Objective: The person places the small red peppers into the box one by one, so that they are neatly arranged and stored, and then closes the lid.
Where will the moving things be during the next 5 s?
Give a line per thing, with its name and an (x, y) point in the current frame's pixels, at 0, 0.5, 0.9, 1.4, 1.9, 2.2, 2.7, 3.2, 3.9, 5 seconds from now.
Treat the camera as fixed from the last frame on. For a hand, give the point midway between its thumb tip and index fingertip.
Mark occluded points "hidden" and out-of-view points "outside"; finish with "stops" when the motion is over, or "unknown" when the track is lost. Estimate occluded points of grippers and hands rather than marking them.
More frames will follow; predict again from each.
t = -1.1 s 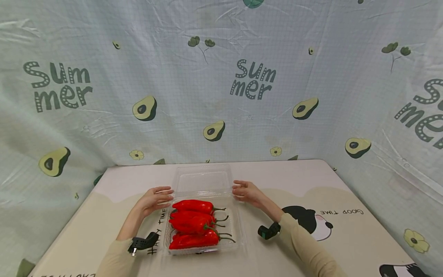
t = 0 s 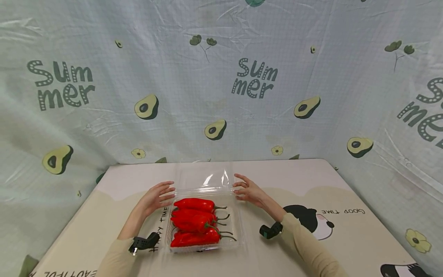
clear plastic clamshell box: (204, 208) (203, 204) (204, 203) (204, 204) (204, 207) (203, 210) (204, 214) (204, 217) stops
left hand: (168, 183) (165, 178) (163, 176) (163, 178) (162, 182) (161, 185) (160, 188) (161, 195) (164, 211) (162, 225)
right hand: (232, 183) (232, 181) (234, 177) (237, 175) (238, 178) (239, 182) (240, 187) (239, 195) (238, 205) (239, 214)

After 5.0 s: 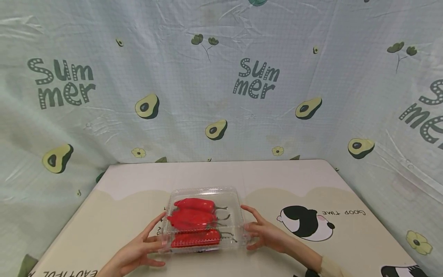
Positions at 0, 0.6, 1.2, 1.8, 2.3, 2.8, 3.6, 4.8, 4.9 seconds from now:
left hand: (162, 225) (162, 234) (165, 236) (165, 240) (166, 245) stops
right hand: (240, 215) (241, 218) (242, 221) (240, 231) (239, 235) (240, 240) (240, 242) stops

